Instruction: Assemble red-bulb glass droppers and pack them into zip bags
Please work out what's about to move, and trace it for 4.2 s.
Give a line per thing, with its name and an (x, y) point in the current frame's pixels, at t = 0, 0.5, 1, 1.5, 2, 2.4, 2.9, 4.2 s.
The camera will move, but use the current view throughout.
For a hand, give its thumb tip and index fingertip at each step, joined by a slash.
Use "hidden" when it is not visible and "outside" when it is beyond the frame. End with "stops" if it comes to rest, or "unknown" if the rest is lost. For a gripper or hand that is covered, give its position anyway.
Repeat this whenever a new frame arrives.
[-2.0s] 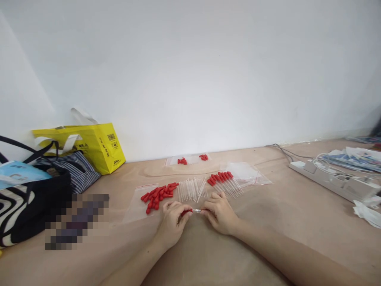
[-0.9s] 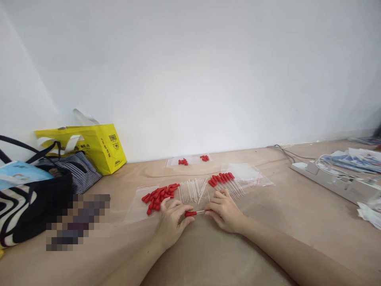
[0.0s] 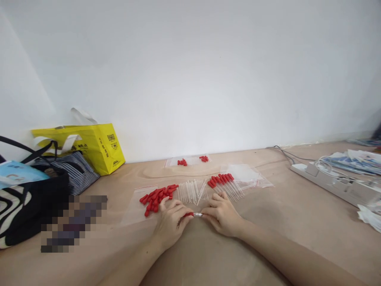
red rubber bulb: (189, 214) (211, 184) stops
glass dropper tube: (200, 214) (218, 193) (213, 192) hidden hidden hidden hidden hidden
red rubber bulb: hidden hidden hidden hidden (170, 198) (189, 212) (189, 214) (191, 217)
glass dropper tube: hidden hidden hidden hidden (209, 201) (209, 207) (204, 207) (202, 216)
left hand: (191, 214)/(193, 213) (173, 203)/(173, 200) (173, 203)/(174, 200) (168, 198)/(167, 194) (170, 198)/(171, 199) (187, 213)/(191, 211) (190, 215)/(192, 215) (194, 218)/(195, 222)
right hand: (203, 215)/(202, 216) (222, 188)/(221, 190) (214, 187)/(217, 189) (202, 186)/(210, 190) (208, 183)/(212, 188) (208, 206)/(211, 209) (208, 209)/(200, 206) (208, 215)/(202, 219)

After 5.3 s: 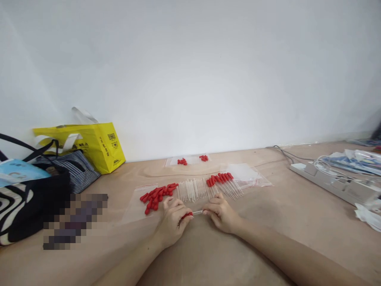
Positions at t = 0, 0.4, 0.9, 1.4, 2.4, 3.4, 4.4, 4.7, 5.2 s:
red rubber bulb: (188, 214) (191, 202) (209, 183) stops
glass dropper tube: (200, 212) (204, 203) (215, 193) hidden hidden hidden hidden hidden hidden
left hand: (192, 215)/(192, 218) (188, 210)/(189, 202) (170, 199)/(170, 193) (168, 197)/(167, 195) (180, 212)/(183, 212) (186, 210)/(188, 211) (190, 211)/(192, 214) (192, 214)/(193, 216) (190, 215)/(191, 216)
right hand: (205, 210)/(203, 215) (209, 202)/(210, 205) (220, 186)/(221, 187) (209, 190)/(211, 192) (212, 212)/(214, 212) (207, 208)/(207, 211) (204, 211)/(201, 215) stops

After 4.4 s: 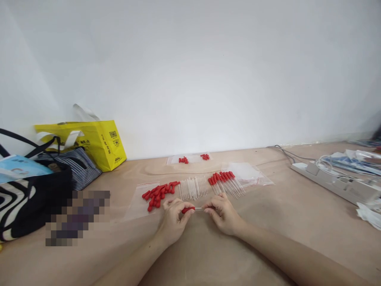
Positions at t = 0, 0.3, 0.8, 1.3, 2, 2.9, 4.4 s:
red rubber bulb: (189, 210) (189, 211) (189, 211) (202, 181) (206, 179) stops
glass dropper tube: (201, 209) (201, 210) (202, 210) (210, 189) hidden hidden hidden
red rubber bulb: hidden hidden hidden hidden hidden (182, 198) (188, 205)
glass dropper tube: hidden hidden hidden hidden hidden (205, 191) (201, 203)
left hand: (192, 209)/(194, 211) (194, 211)/(195, 213) (193, 212)/(193, 213) (184, 203)/(181, 188) (173, 196)/(172, 192) (178, 200)/(179, 200) (188, 206)/(190, 207)
right hand: (207, 209)/(203, 212) (205, 209)/(202, 213) (206, 212)/(205, 212) (214, 194)/(212, 196) (208, 183)/(209, 186) (207, 190)/(209, 194) (209, 206)/(207, 211)

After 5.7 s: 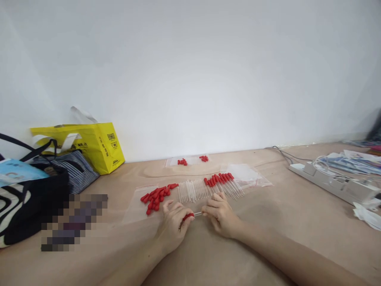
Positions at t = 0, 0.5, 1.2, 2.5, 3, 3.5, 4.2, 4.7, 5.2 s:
red rubber bulb: (188, 216) (188, 212) (202, 177) (205, 178) (206, 179) stops
glass dropper tube: (200, 214) (200, 211) (209, 185) hidden hidden hidden hidden hidden hidden
red rubber bulb: hidden hidden hidden hidden hidden (170, 195) (186, 205) (186, 206) (186, 213)
glass dropper tube: hidden hidden hidden hidden hidden hidden (203, 202) (197, 206) (198, 211)
left hand: (192, 216)/(192, 219) (193, 215)/(192, 215) (173, 202)/(171, 192) (174, 185)/(176, 184) (178, 186)/(177, 180) (170, 196)/(174, 197) (185, 207)/(189, 207) (186, 207)/(189, 208) (190, 213)/(191, 216)
right hand: (205, 212)/(203, 216) (204, 211)/(203, 213) (213, 189)/(212, 193) (205, 186)/(206, 186) (205, 187)/(207, 188) (215, 197)/(217, 203) (211, 205)/(206, 207) (206, 211)/(198, 212) (212, 211)/(201, 214)

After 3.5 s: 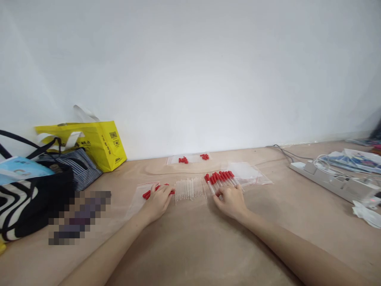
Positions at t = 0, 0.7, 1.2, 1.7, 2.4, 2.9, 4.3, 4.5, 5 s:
red rubber bulb: (171, 192) (187, 202) (186, 203) (187, 210) (190, 211) (189, 210) (203, 179) stops
glass dropper tube: hidden (204, 199) (197, 203) (199, 208) (200, 209) (199, 209) hidden hidden hidden
red rubber bulb: hidden hidden hidden hidden hidden hidden (167, 201) (167, 201) (181, 205)
left hand: (171, 193)/(175, 194) (186, 204)/(190, 203) (187, 203)/(190, 204) (191, 209)/(192, 213) (195, 213)/(195, 214) (194, 211)/(193, 213) (166, 201)/(168, 199) (165, 200)/(167, 201) (179, 207)/(183, 202)
right hand: (216, 195)/(217, 200) (211, 202)/(206, 204) (206, 208)/(199, 209) (213, 208)/(202, 211) (206, 208)/(202, 213) (205, 208)/(202, 213) (206, 186)/(207, 187) (205, 186)/(207, 188) (204, 184)/(205, 185)

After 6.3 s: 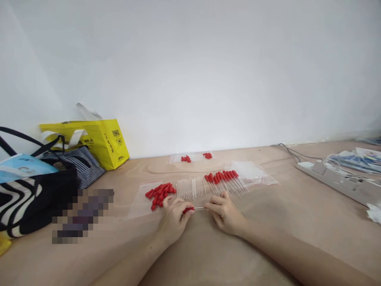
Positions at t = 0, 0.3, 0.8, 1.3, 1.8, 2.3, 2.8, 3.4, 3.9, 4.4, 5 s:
red rubber bulb: (189, 210) (190, 212) (191, 213) (192, 212) (190, 210) (191, 214) (205, 177) stops
glass dropper tube: (201, 208) (202, 211) (201, 211) (201, 210) (202, 209) (201, 213) (211, 184) hidden hidden hidden hidden
glass dropper tube: hidden hidden hidden hidden hidden hidden hidden hidden hidden (212, 193) (204, 206)
left hand: (193, 210)/(193, 212) (196, 212)/(195, 216) (196, 213)/(195, 216) (196, 212)/(197, 214) (194, 212)/(195, 211) (193, 215)/(196, 218) (166, 195)/(165, 188) (166, 188)/(165, 189) (189, 213)/(191, 214) (196, 214)/(198, 212) (191, 205)/(194, 204)
right hand: (212, 209)/(204, 212) (210, 211)/(205, 215) (208, 210)/(204, 215) (206, 209)/(203, 214) (205, 207)/(202, 212) (204, 213)/(204, 215) (209, 186)/(209, 183) (205, 184)/(207, 187) (204, 183)/(205, 184) (215, 197)/(214, 200) (214, 211)/(204, 207)

